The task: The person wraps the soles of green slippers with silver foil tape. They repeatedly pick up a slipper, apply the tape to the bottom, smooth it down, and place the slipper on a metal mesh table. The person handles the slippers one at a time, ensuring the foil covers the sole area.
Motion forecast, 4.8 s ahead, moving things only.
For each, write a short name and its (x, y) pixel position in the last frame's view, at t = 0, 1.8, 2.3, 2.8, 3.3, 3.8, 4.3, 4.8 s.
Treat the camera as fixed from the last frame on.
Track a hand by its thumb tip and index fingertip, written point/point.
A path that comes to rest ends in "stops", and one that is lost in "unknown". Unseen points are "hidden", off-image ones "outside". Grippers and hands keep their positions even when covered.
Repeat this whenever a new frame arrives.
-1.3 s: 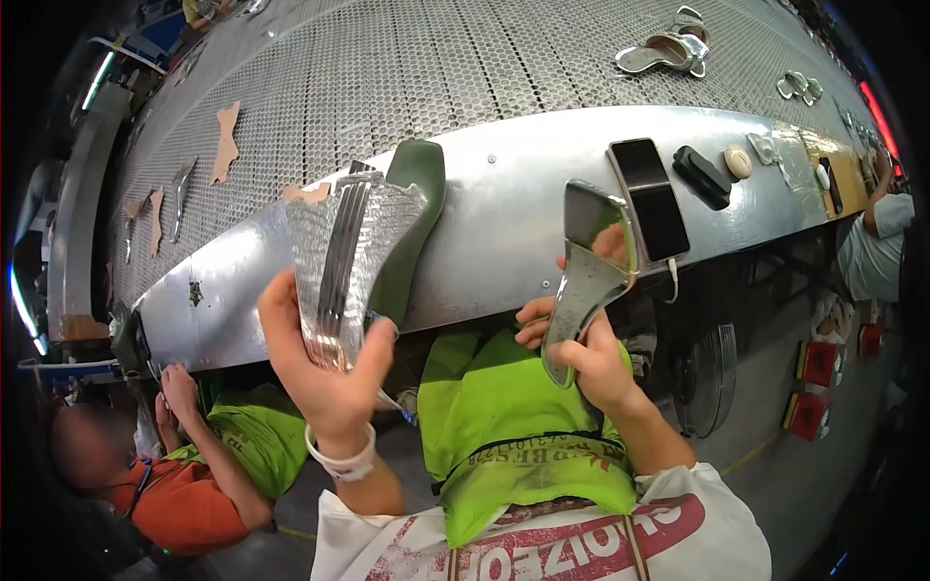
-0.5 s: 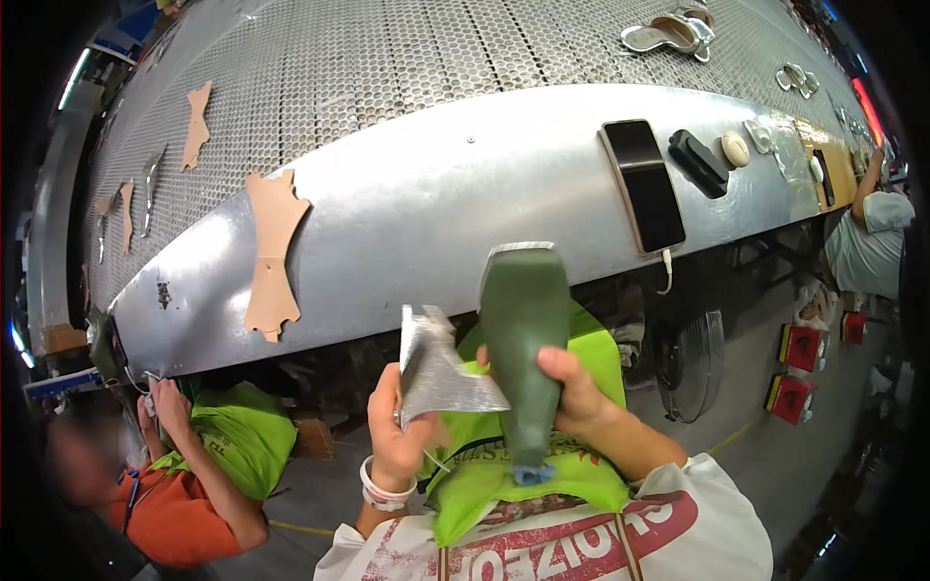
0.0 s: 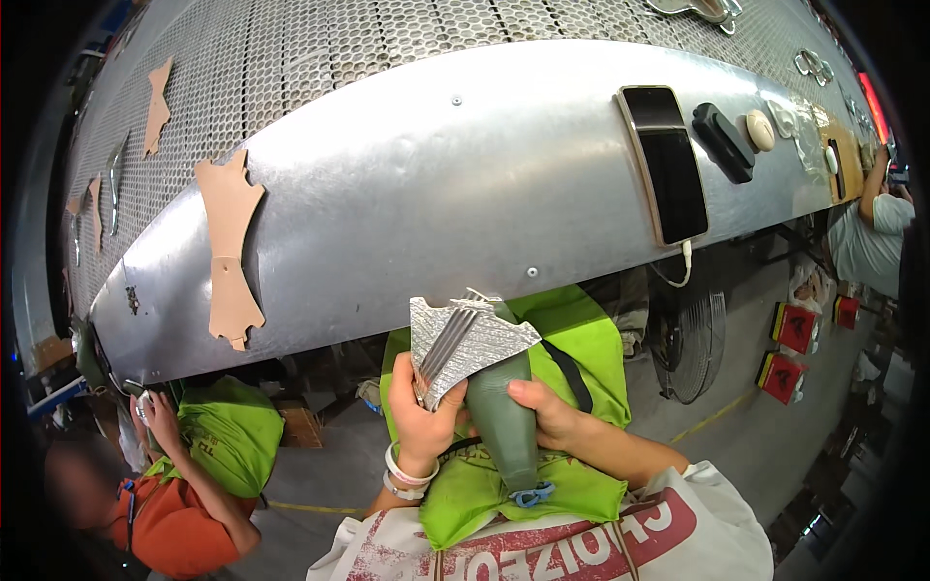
green shoe last: (504, 407) (500, 409) (500, 409) (500, 409) (499, 406) (463, 483) (474, 487) (541, 460)
silver sandal insole: hidden (478, 302) (478, 302) (478, 302) (475, 304) (442, 422) (442, 417) (542, 377)
silver foil strap with tan backing: (458, 341) (490, 410) (500, 392) (502, 377) (503, 374) (481, 457) (497, 454) (533, 422)
left hand: (466, 377)/(440, 359) (428, 428)/(430, 388) (433, 386)/(423, 376) (436, 352)/(448, 351) (427, 350)/(445, 356) (405, 389)/(423, 401) (424, 381)/(438, 399) (503, 394)/(498, 396)
right hand: (507, 383)/(473, 384) (557, 383)/(557, 360) (560, 360)/(558, 349) (548, 322)/(537, 317) (530, 324)/(519, 330) (500, 419)/(501, 409) (491, 446)/(490, 417) (574, 386)/(567, 348)

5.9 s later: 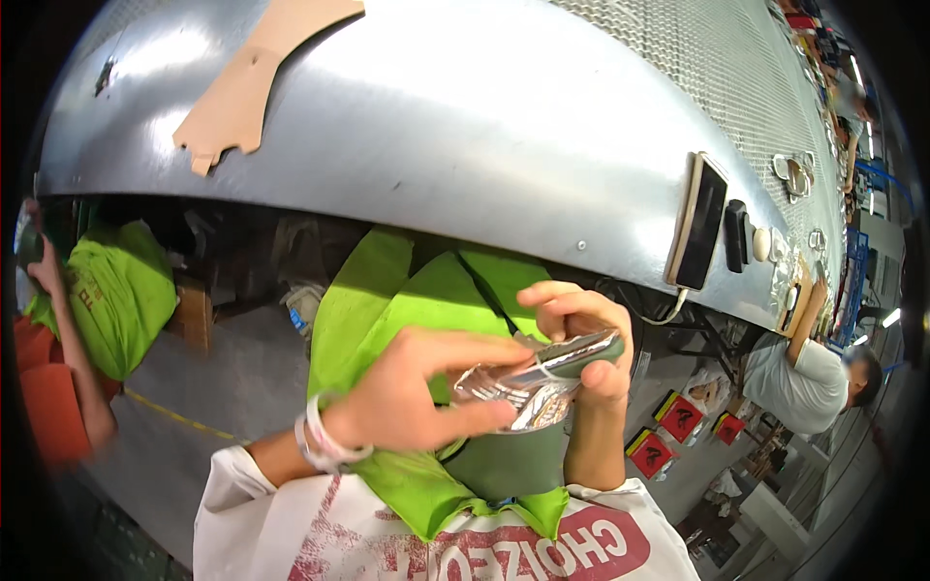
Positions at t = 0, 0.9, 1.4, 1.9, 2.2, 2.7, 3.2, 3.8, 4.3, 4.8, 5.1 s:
green shoe last: (520, 443) (519, 452) (428, 398) (371, 436) (356, 435) hidden hidden hidden hidden hidden hidden
silver sandal insole: (559, 356) (577, 377) (445, 325) (362, 361) (385, 413) (482, 383) (500, 388) (499, 386) stops
silver foil strap with tan backing: (519, 397) (547, 396) (479, 378) (386, 405) (365, 446) (464, 381) (484, 385) (487, 384) (488, 376) (487, 382) (493, 386)
left hand: (502, 409)/(519, 361) (509, 404)/(497, 423) (455, 456)/(468, 368) (360, 459)/(413, 367) (325, 420)/(359, 354) (355, 337)/(412, 299) (425, 349)/(451, 298) (452, 393)/(443, 305) (463, 402)/(442, 300) (470, 428)/(441, 303) (477, 447)/(451, 306)
right hand: (592, 379)/(547, 311) (639, 377)/(602, 354) (485, 354)/(512, 275) (444, 416)/(455, 404) (444, 477)/(413, 396) (551, 407)/(498, 332) (531, 384)/(502, 321) (513, 416)/(504, 326) (502, 430)/(510, 325) (490, 446)/(513, 326) (492, 457)/(518, 332)

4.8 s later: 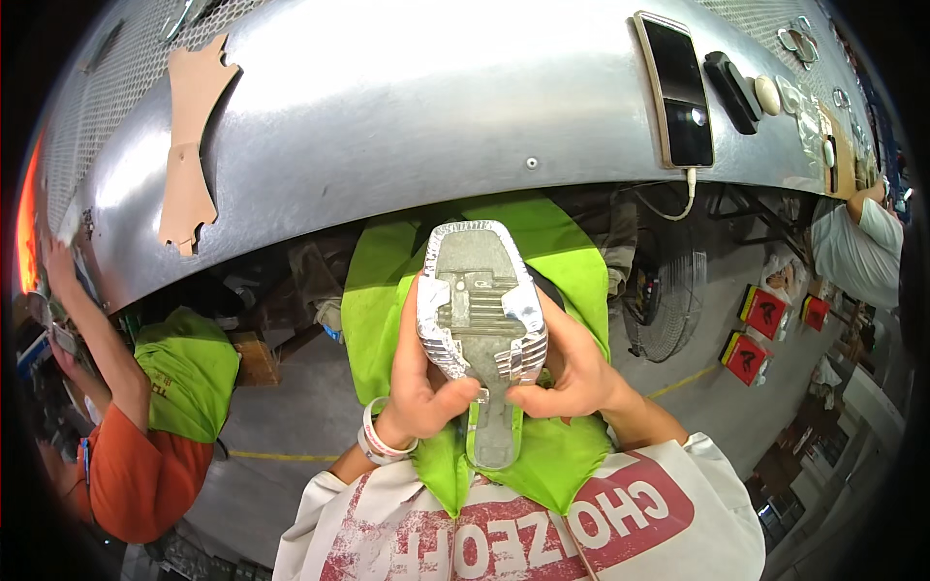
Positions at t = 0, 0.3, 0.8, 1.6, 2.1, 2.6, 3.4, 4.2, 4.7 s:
green shoe last: hidden hidden hidden (473, 369) (486, 344) (286, 73) (248, 101) stops
silver sandal insole: (485, 334) (491, 332) (489, 339) (465, 296) outside outside stops
silver foil strap with tan backing: (484, 337) (490, 340) (487, 343) (454, 300) outside outside stops
silver sandal insole: (149, 32) (149, 32) (149, 32) (149, 32) (149, 32) (149, 32) outside hidden (587, 14)
silver foil strap with tan backing: hidden hidden hidden hidden hidden hidden outside hidden (439, 153)
left hand: (479, 388)/(431, 273) (497, 406)/(441, 272) (442, 345)/(451, 263) (483, 393)/(492, 305) (496, 400)/(455, 323) (271, 98)/(237, 68) outside unknown
right hand: (511, 402)/(503, 272) (513, 413)/(507, 276) (545, 346)/(510, 287) (513, 393)/(524, 287) (644, 58)/(565, 54) outside outside unknown

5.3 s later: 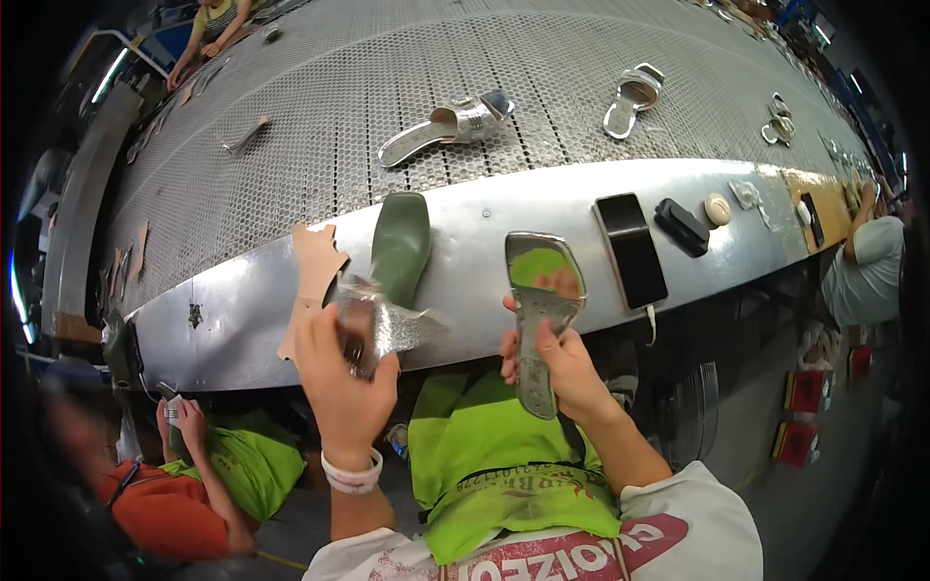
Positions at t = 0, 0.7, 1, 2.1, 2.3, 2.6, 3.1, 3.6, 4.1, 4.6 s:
green shoe last: (398, 261) (508, 389) (488, 426) (460, 408) (460, 408) (460, 408) (460, 408) (479, 462) (484, 480) (485, 447)
silver sandal insole: (542, 320) (513, 305) (481, 360) (464, 355) (464, 355) (464, 355) (464, 355) (444, 423) (451, 443) (493, 392)
silver foil strap with tan backing: (381, 325) (402, 426) (413, 417) (478, 413) (481, 421) (484, 421) (483, 419) (490, 436) (510, 459) (485, 444)
left hand: (384, 351)/(344, 304) (461, 439)/(448, 403) (460, 424)/(446, 411) (424, 423)/(416, 418) (421, 410)/(416, 409) (429, 404)/(431, 402) (435, 397)/(447, 403) (406, 408)/(421, 425) (431, 421)/(439, 433) (457, 415)/(458, 420)
right hand: (539, 324)/(514, 315) (517, 390)/(484, 387) (499, 422)/(466, 427) (525, 400)/(526, 397) (522, 396)/(521, 391) (527, 388)/(520, 387) (514, 382)/(505, 386) (483, 424)/(483, 421) (464, 452)/(474, 450) (519, 430)/(518, 407)

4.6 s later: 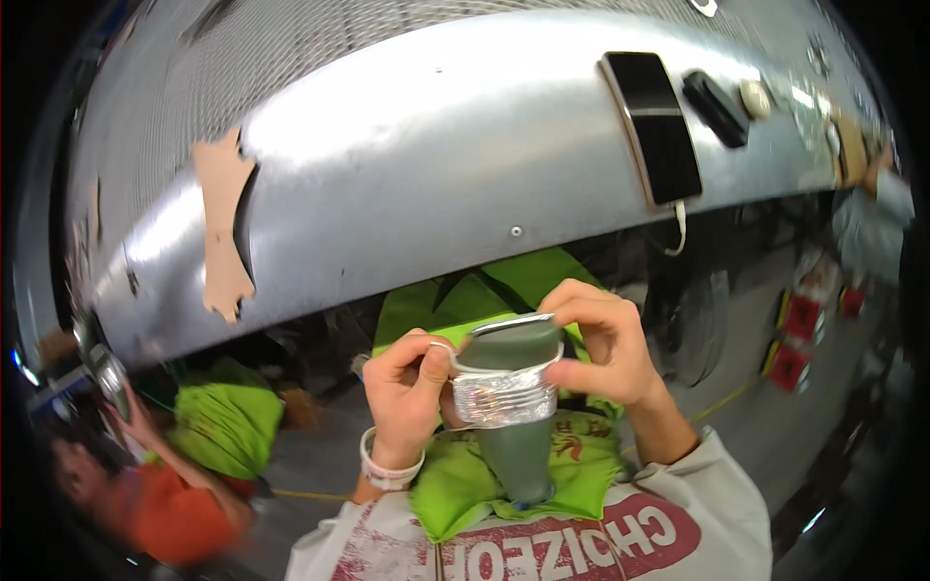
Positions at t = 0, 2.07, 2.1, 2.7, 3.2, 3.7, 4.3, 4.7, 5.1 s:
green shoe last: (511, 421) (526, 458) (516, 456) (439, 458) (439, 480) hidden hidden hidden hidden
silver sandal insole: (511, 324) (568, 371) (557, 364) (381, 385) (421, 435) (441, 403) (459, 397) (468, 397) (473, 395)
silver foil strap with tan backing: (501, 395) (542, 402) (536, 398) (437, 412) (418, 458) (442, 398) (465, 399) (473, 393) (478, 393)
left hand: (457, 352)/(458, 356) (519, 420)/(530, 410) (508, 424)/(519, 404) (435, 471)/(476, 392) (414, 454)/(461, 373) (359, 391)/(412, 354) (396, 391)/(431, 339) (431, 412)/(430, 340) (456, 422)/(428, 343)
right hand: (550, 377)/(543, 339) (604, 387)/(566, 359) (572, 389)/(543, 355) (495, 417)/(498, 393) (467, 467)/(450, 417) (504, 440)/(482, 356) (501, 393)/(473, 339) (507, 416)/(490, 334) (507, 436)/(502, 332)

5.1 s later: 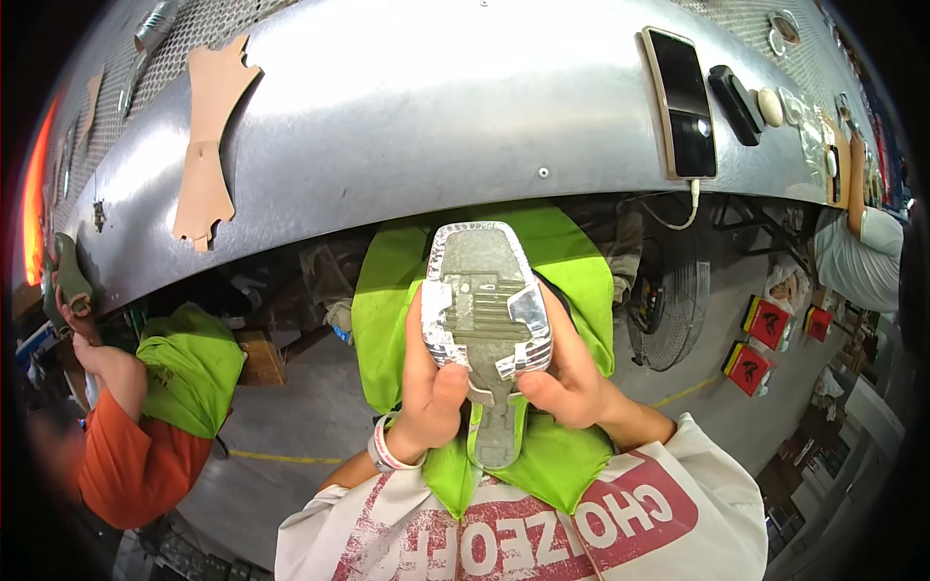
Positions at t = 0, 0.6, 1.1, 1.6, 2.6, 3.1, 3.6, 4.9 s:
silver foil strap with tan backing: (487, 337) (493, 334) (496, 338) (497, 341) (505, 343) (504, 338) (505, 333) (499, 326)
left hand: (462, 368)/(429, 280) (482, 378)/(437, 278) (498, 400)/(446, 276) (497, 408)/(453, 275) (480, 371)/(472, 268) (478, 372)/(475, 268) (493, 378)/(460, 267) (496, 398)/(444, 270)
right hand: (519, 385)/(515, 274) (520, 390)/(520, 273) (519, 400)/(521, 272) (551, 345)/(525, 289) (557, 346)/(534, 282) (545, 356)/(530, 277) (545, 350)/(529, 276) (542, 344)/(523, 268)

